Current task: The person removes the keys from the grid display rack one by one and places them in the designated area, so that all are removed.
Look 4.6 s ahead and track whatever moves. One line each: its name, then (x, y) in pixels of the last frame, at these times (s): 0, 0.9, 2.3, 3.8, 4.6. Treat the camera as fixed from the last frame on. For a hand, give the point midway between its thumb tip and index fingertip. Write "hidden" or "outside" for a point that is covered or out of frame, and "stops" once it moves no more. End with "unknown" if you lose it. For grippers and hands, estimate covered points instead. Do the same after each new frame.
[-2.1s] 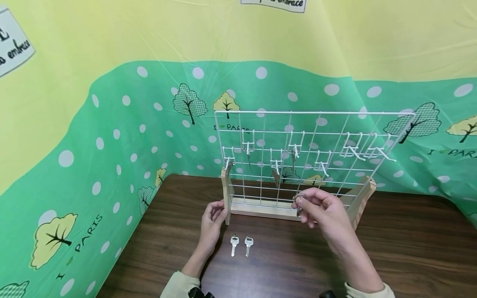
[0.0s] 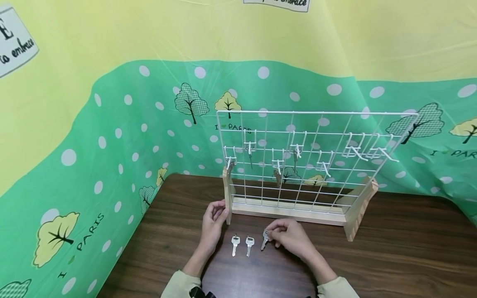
right hand: (274, 236) (271, 243) (273, 237) (304, 186) (309, 156)

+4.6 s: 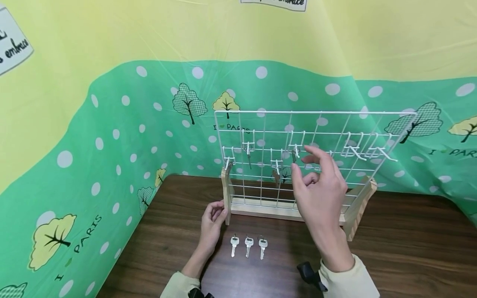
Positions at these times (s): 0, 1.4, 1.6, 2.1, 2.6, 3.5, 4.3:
silver key: (294, 156) (295, 162) (296, 162) (296, 171) (294, 192) (289, 217) (284, 237)
right hand: (308, 156) (306, 163) (307, 163) (309, 169) (303, 186) (299, 211) (292, 233)

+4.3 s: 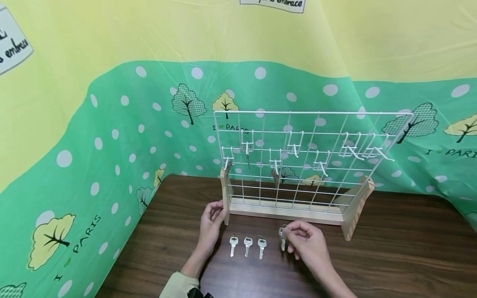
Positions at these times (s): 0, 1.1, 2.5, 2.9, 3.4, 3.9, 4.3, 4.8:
silver key: (282, 237) (277, 246) stops
right hand: (291, 232) (286, 242) (282, 249) (283, 248) (284, 245) (290, 229) (290, 219) (291, 202)

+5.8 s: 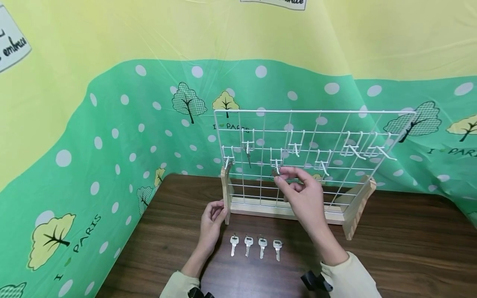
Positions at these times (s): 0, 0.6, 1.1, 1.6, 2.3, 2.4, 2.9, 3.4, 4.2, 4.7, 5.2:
silver key: (277, 175) (275, 177) (275, 181) (277, 188) (285, 207) (287, 209) (293, 220) (298, 229) (297, 241) (294, 246) (293, 249)
right hand: (284, 175) (284, 177) (284, 178) (287, 183) (296, 201) (297, 203) (305, 213) (310, 224) (307, 235) (303, 242) (303, 242)

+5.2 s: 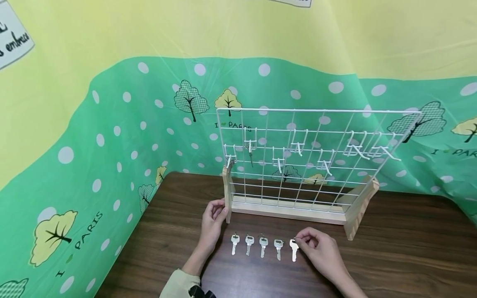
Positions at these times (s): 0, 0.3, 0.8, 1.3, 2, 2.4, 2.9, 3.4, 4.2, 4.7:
right hand: (305, 242) (303, 242) (304, 244) (298, 249) (299, 250) (301, 247) (304, 239) (307, 229) (280, 207) (266, 192)

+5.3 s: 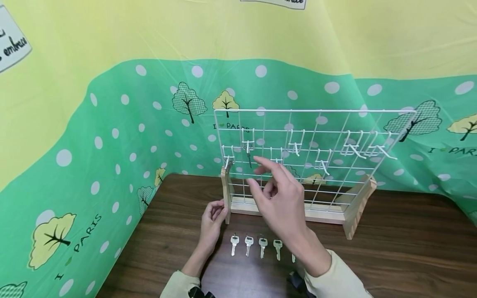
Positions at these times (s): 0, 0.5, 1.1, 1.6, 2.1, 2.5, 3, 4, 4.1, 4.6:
silver key: (249, 153) (249, 153) (249, 153) (246, 150) (245, 153) (247, 156) (248, 158) (260, 184) (262, 187) (280, 204)
right hand: (259, 170) (264, 151) (257, 147) (256, 147) (258, 150) (258, 153) (259, 155) (271, 181) (274, 184) (292, 200)

